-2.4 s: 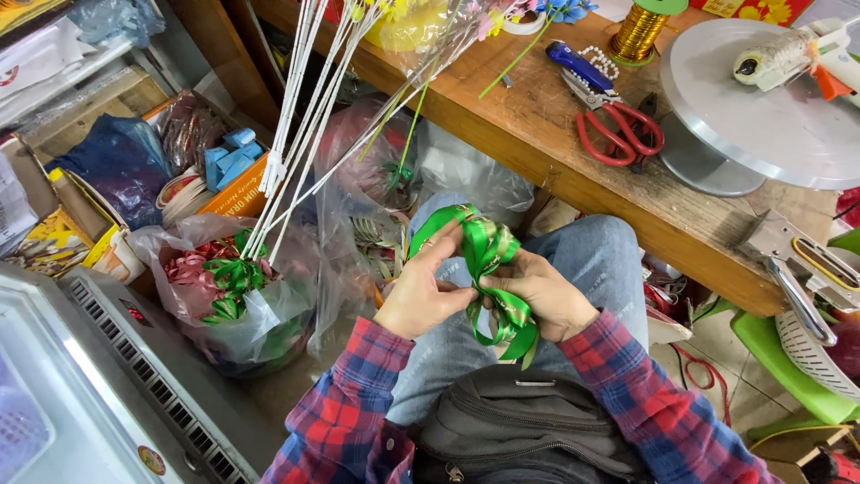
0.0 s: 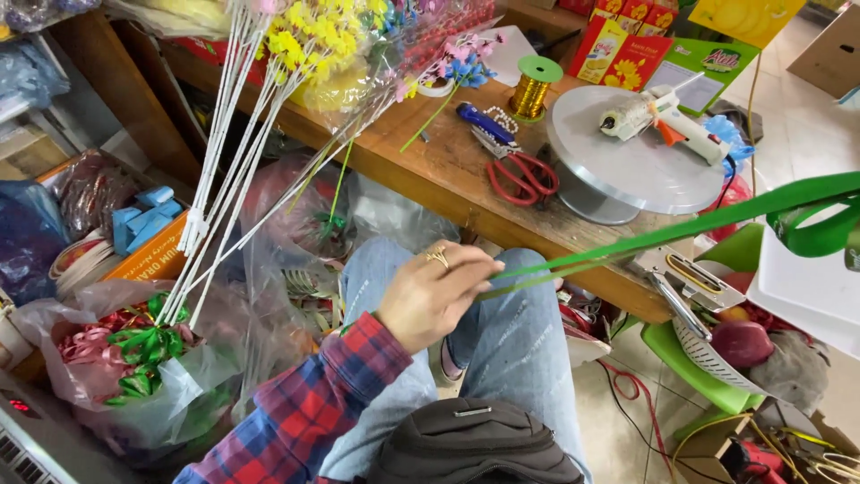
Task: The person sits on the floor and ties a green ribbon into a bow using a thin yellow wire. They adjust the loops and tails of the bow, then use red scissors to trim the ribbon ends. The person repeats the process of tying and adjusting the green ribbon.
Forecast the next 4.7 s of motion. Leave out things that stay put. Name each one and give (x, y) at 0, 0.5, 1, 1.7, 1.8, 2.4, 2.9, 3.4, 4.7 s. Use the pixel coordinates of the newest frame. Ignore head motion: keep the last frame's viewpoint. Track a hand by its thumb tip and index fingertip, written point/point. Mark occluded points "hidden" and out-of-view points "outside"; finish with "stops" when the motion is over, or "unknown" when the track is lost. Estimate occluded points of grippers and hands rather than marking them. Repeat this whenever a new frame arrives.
green ribbon bow: (812, 215) (826, 216) (833, 229) (800, 260) (789, 275) (478, 322) (471, 330) (465, 332) (524, 286)
left hand: (488, 279)/(496, 267) (503, 287)/(517, 256) (470, 290)/(519, 282) (450, 310)/(522, 290) (460, 332)/(523, 295) (438, 387)/(445, 308) (448, 400)/(443, 313) (451, 403)/(442, 312) (429, 362)/(434, 348)

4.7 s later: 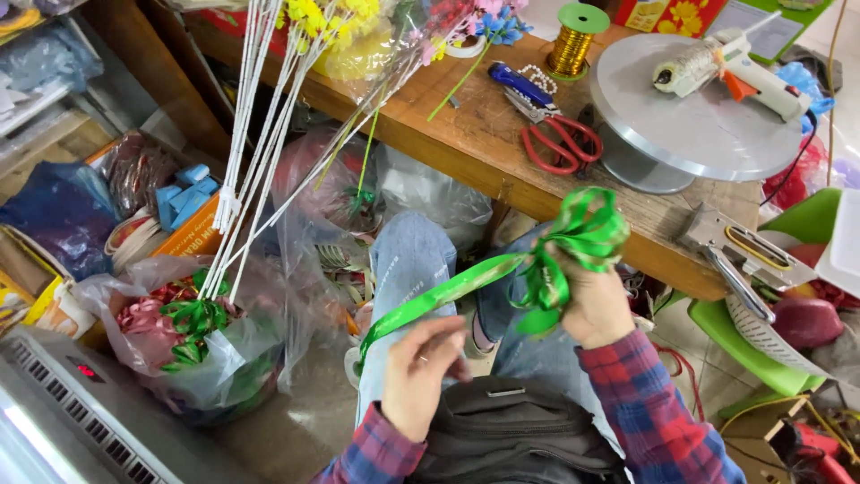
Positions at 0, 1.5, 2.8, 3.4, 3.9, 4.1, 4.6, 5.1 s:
green ribbon bow: (559, 255) (578, 269) (609, 257) (501, 281) (496, 283) (495, 284) (493, 284) (479, 269)
left hand: (457, 333)/(463, 319) (394, 199)/(385, 197) (425, 226)/(414, 196) (462, 294)/(442, 226) (470, 304)/(448, 229) (473, 306)/(452, 229) (474, 309)/(455, 236) (463, 279)/(452, 271)
right hand: (547, 246)/(549, 235) (549, 260)/(553, 251) (603, 252)/(603, 241) (475, 286)/(478, 261) (474, 289)/(476, 267) (472, 292)/(473, 273) (465, 285)/(470, 260) (470, 272)/(479, 245)

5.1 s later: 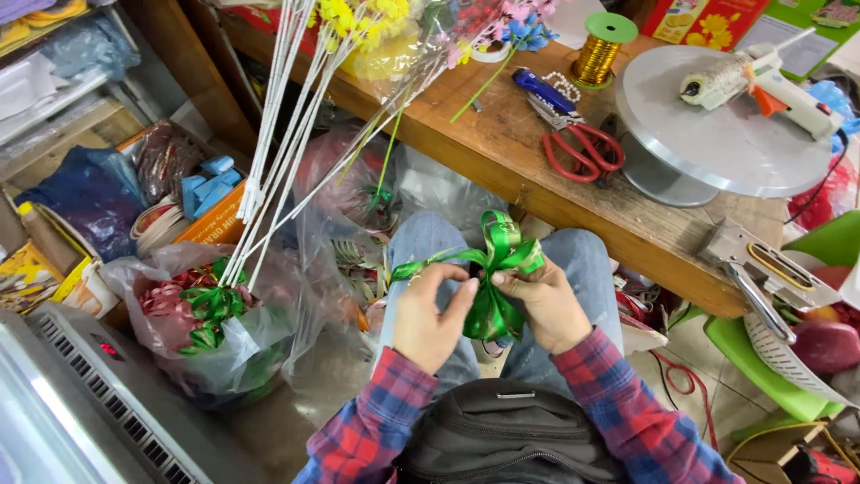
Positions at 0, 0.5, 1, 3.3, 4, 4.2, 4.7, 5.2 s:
green ribbon bow: (493, 274) (483, 282) (477, 280) (415, 226) (420, 179) (400, 184) (383, 186) (394, 194)
red-handled scissors: (574, 141) (574, 141) (574, 141) (574, 141) (574, 141) (574, 141) (577, 173) hidden
left hand: (477, 283)/(466, 274) (491, 290)/(464, 279) (473, 288)/(462, 280) (392, 230)/(387, 221) (427, 177)/(418, 180) (405, 180)/(400, 188) (387, 181)/(381, 191) (400, 190)/(390, 195)
right hand: (484, 277)/(494, 250) (472, 287)/(488, 259) (481, 284)/(494, 256) (516, 78)/(508, 69) (556, 198)/(547, 190) (586, 168)/(588, 152) (588, 188)/(587, 193) unknown

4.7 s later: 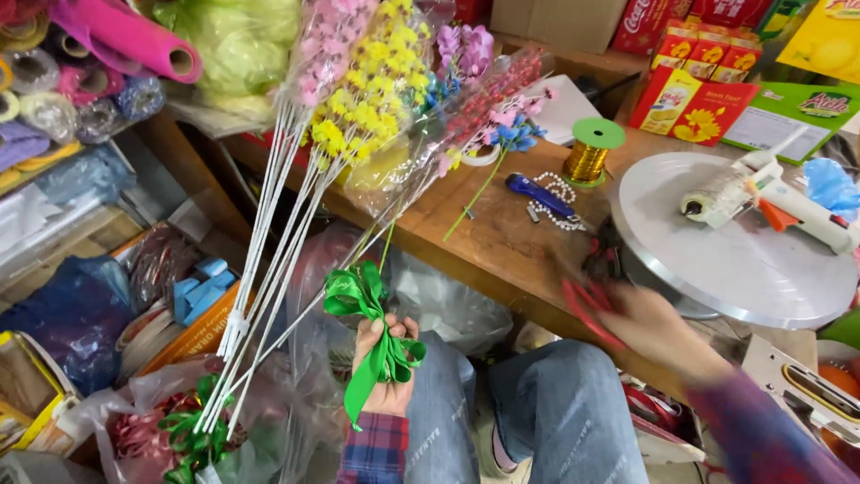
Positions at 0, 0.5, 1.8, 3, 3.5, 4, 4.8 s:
green ribbon bow: (375, 331) (386, 341) (335, 465) outside outside outside outside
red-handled scissors: (586, 298) hidden (579, 274) stops
thin yellow wire: hidden hidden (434, 429) (372, 455) (380, 470) (425, 471) (432, 465)
left hand: (379, 324)/(373, 337) (393, 335)/(382, 343) (335, 466)/(325, 465) outside outside outside outside

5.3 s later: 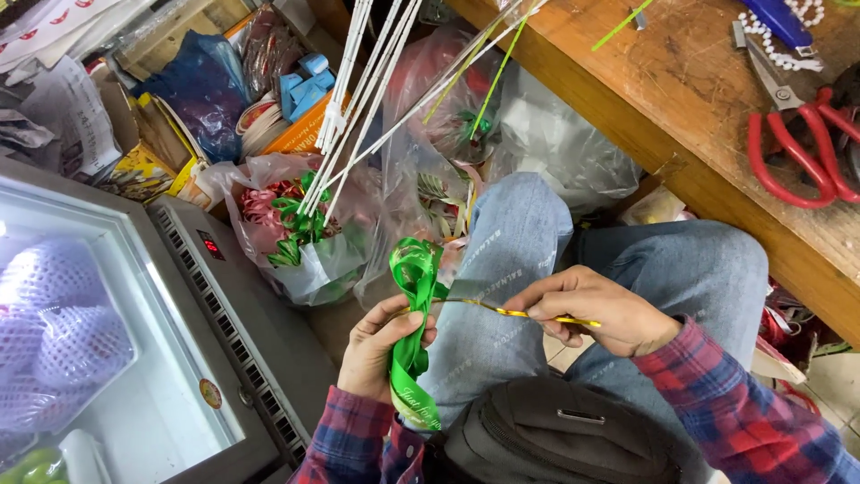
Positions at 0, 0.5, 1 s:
green ribbon bow: (415, 316) (444, 323) (447, 323)
thin yellow wire: (508, 312) (479, 318) (477, 324)
left hand: (418, 318)/(408, 302) (445, 326)/(436, 311) (449, 323)/(446, 312)
right hand: (534, 312)/(507, 316) (503, 315)/(482, 318) (493, 326)/(467, 324)

